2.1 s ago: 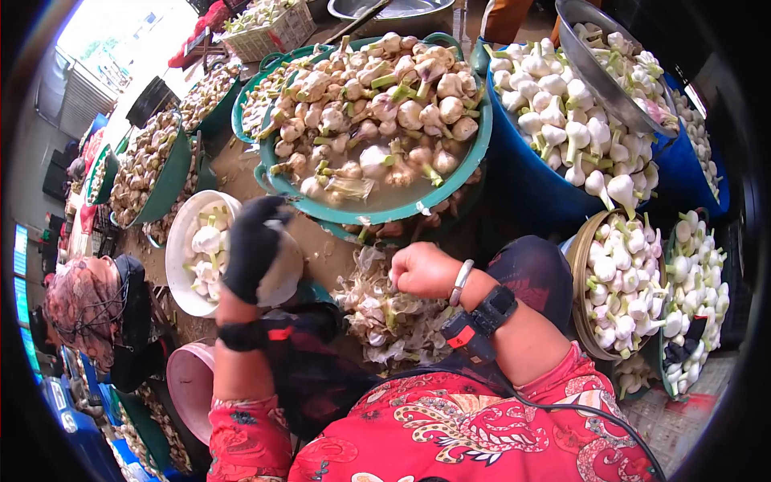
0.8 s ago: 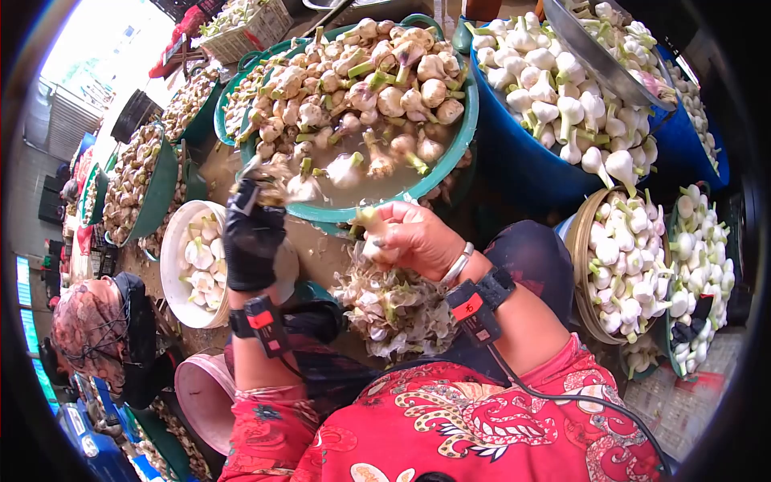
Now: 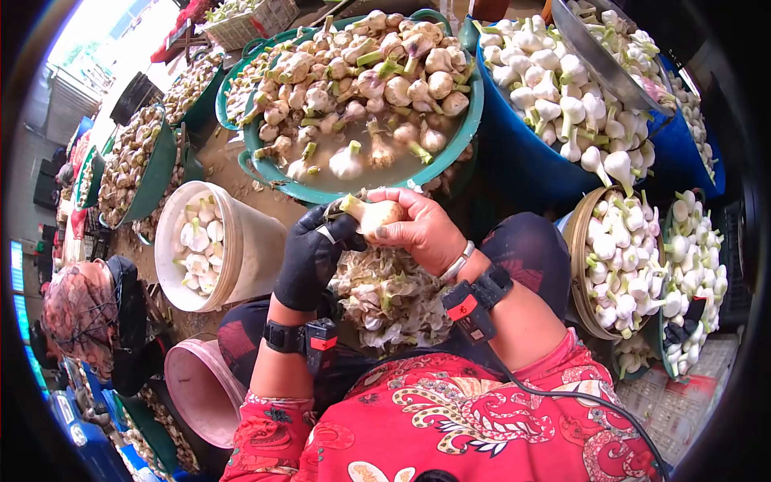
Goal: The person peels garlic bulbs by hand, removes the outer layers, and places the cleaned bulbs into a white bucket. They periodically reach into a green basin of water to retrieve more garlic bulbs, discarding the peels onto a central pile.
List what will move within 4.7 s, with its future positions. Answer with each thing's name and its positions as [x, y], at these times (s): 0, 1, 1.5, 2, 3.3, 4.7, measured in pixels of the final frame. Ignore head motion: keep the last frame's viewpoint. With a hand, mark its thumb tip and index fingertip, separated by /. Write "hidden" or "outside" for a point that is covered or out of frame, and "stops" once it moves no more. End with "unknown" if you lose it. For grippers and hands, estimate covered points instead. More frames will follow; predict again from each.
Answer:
garlic bulb with short stem: [379, 218] [390, 208] [375, 224] [363, 225] [340, 224] [386, 233]
left hand: [348, 221]/[356, 211] [346, 249]/[349, 245] [366, 249]/[365, 198] [362, 260]/[359, 204] [346, 251]/[343, 230] [358, 259]/[358, 236]
right hand: [377, 232]/[370, 198] [403, 208]/[380, 183] [374, 250]/[369, 199] [370, 255]/[367, 213] [389, 244]/[392, 242] [390, 239]/[377, 220]

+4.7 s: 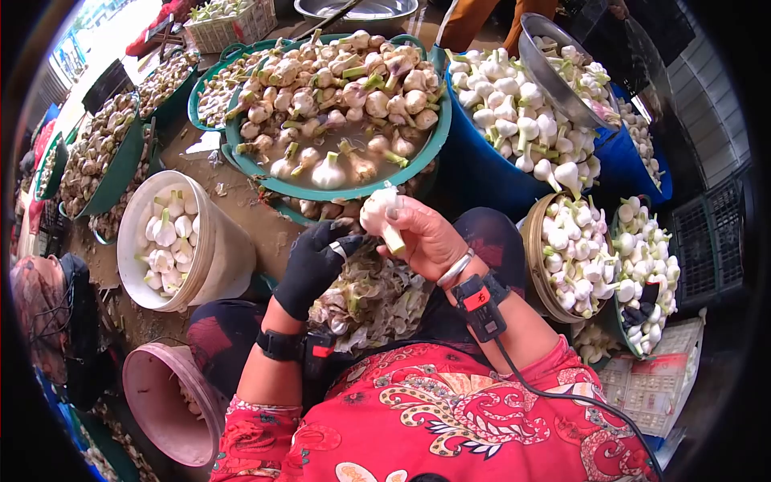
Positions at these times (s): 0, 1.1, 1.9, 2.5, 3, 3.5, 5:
garlic bulb with short stem: [381, 213] [363, 228] [358, 226] [358, 228] [184, 238] hidden hidden
large white garlic bulb: [329, 174] [329, 174] [329, 174] [329, 174] [329, 174] [331, 174] [326, 202]
left hand: [350, 241]/[348, 222] [379, 252]/[357, 198] [371, 250]/[353, 201] [365, 252]/[351, 200] [189, 210]/[193, 208] [329, 166]/[329, 153] [300, 214]/[302, 190]
right hand: [392, 213]/[375, 200] [389, 209]/[384, 201] [391, 206]/[385, 204] [396, 205]/[397, 209] [371, 224]/[361, 217] [383, 211]/[377, 197] [371, 266]/[355, 249]

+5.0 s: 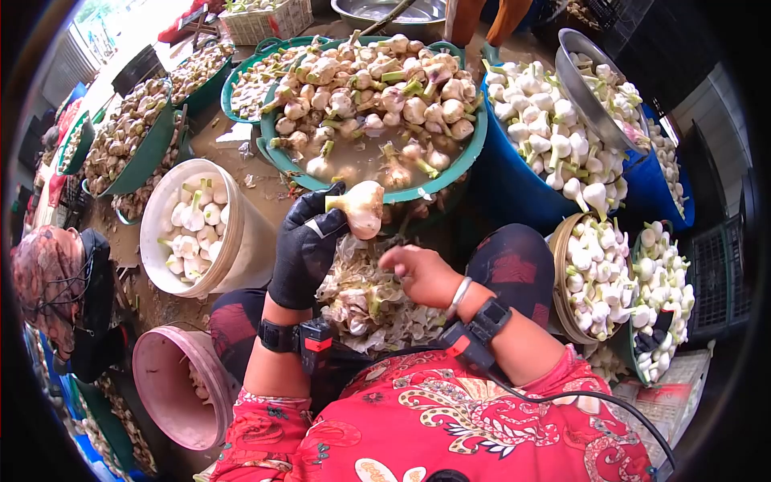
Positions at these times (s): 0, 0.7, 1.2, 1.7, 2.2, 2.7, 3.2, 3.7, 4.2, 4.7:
large white garlic bulb: [363, 206] [402, 216] [402, 221] [414, 228] [402, 233] [399, 240] [346, 204] [370, 219] hidden hidden
left hand: [337, 216]/[340, 193] [362, 223]/[371, 203] [365, 222]/[374, 203] [366, 233]/[371, 213] [372, 245]/[380, 230] [371, 249]/[375, 221] [326, 216]/[335, 223] [355, 241]/[361, 220] [192, 199]/[196, 204] [408, 157]/[402, 146]
right hand: [400, 272]/[386, 255] [395, 242]/[403, 192] [399, 235]/[405, 196] [421, 225]/[401, 210] [412, 235]/[400, 212] [412, 227]/[387, 214] [465, 182]/[453, 172] [402, 228]/[398, 200] [410, 217]/[424, 225] [436, 195]/[431, 188]

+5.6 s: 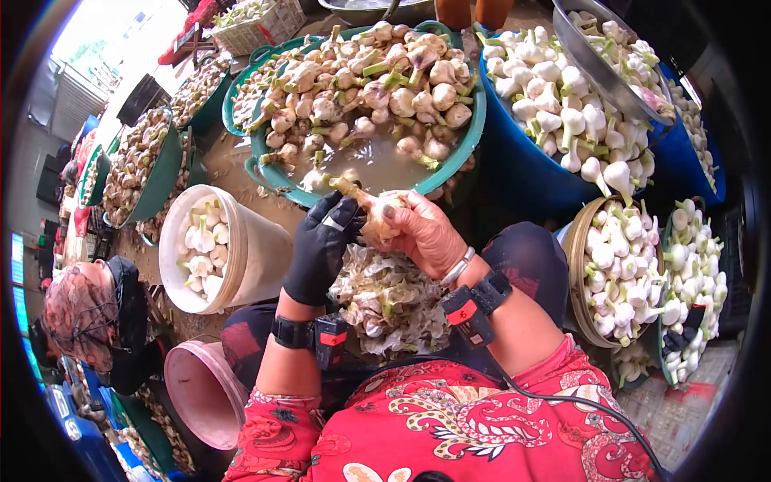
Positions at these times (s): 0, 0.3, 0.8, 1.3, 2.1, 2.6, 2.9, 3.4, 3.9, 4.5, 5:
brownish garlic bulb with long stem: [382, 218] [384, 228] [381, 238] [387, 279] [306, 215] [378, 234] [378, 235] [379, 260] [384, 254] [367, 255] [362, 252]
left hand: [361, 214]/[361, 193] [360, 214]/[368, 202] [361, 231]/[367, 219] [371, 251]/[375, 227] [297, 235]/[297, 220] [345, 228]/[352, 213] [348, 235]/[355, 225] [338, 241]/[345, 233] [327, 251]/[326, 240] [379, 275]/[378, 236] [382, 272]/[369, 238]
right hand: [392, 202]/[382, 200] [401, 202]/[375, 211] [401, 212]/[377, 213] [386, 246]/[356, 270] [375, 275]/[370, 273] [369, 252]/[369, 208] [386, 244]/[371, 212] [392, 267]/[362, 238] [411, 256]/[369, 231] [386, 266]/[368, 240] [386, 255]/[386, 249]

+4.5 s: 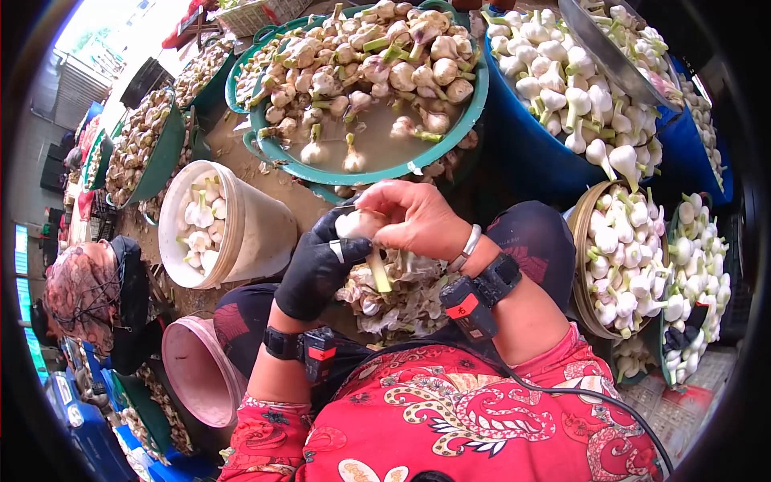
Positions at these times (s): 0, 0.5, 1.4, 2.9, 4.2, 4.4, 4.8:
brownish garlic bulb with long stem: [360, 227] [356, 224] [204, 206] hidden hidden hidden hidden
small garlic bulb with thin stem: [353, 160] [353, 160] [353, 160] [373, 198] [389, 191] [393, 192] [369, 208]
left hand: [367, 244]/[370, 205] [372, 242]/[360, 207] [207, 217]/[199, 193] [340, 194]/[351, 199] [332, 227]/[337, 219] [353, 232]/[357, 219] [352, 218]/[356, 193]
right hand: [376, 235]/[358, 207] [376, 223]/[377, 217] [392, 239]/[393, 239] [370, 208]/[366, 179] [403, 174]/[385, 174] [406, 173]/[389, 183] [369, 208]/[362, 188]

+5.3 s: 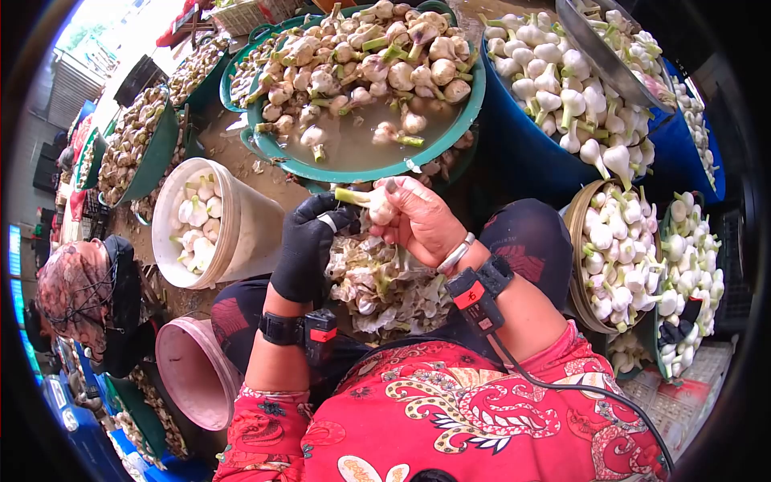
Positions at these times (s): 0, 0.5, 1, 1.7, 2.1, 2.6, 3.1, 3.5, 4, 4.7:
small garlic bulb with thin stem: [381, 206] [376, 222] [380, 226] [357, 208] [213, 231] hidden hidden hidden hidden hidden
pinkish garlic bulb with green stem: [385, 133] [385, 133] [385, 133] [385, 133] [385, 133] [385, 133] [387, 146] [376, 182] [383, 187] [388, 213]
left hand: [346, 213]/[353, 200] [357, 227]/[361, 210] [338, 230]/[345, 207] [333, 217]/[339, 198] [198, 254]/[205, 244] [341, 163]/[345, 148] [373, 140]/[376, 138] [347, 183]/[356, 177] [356, 194]/[365, 188] [352, 208]/[353, 188]
right hand: [392, 183]/[375, 189] [375, 203]/[365, 203] [382, 200]/[363, 211] [372, 209]/[373, 213] [385, 208]/[387, 213] [387, 243]/[380, 228] [385, 188]/[398, 144] [361, 204]/[367, 165] [375, 188]/[371, 169] [386, 190]/[368, 205]

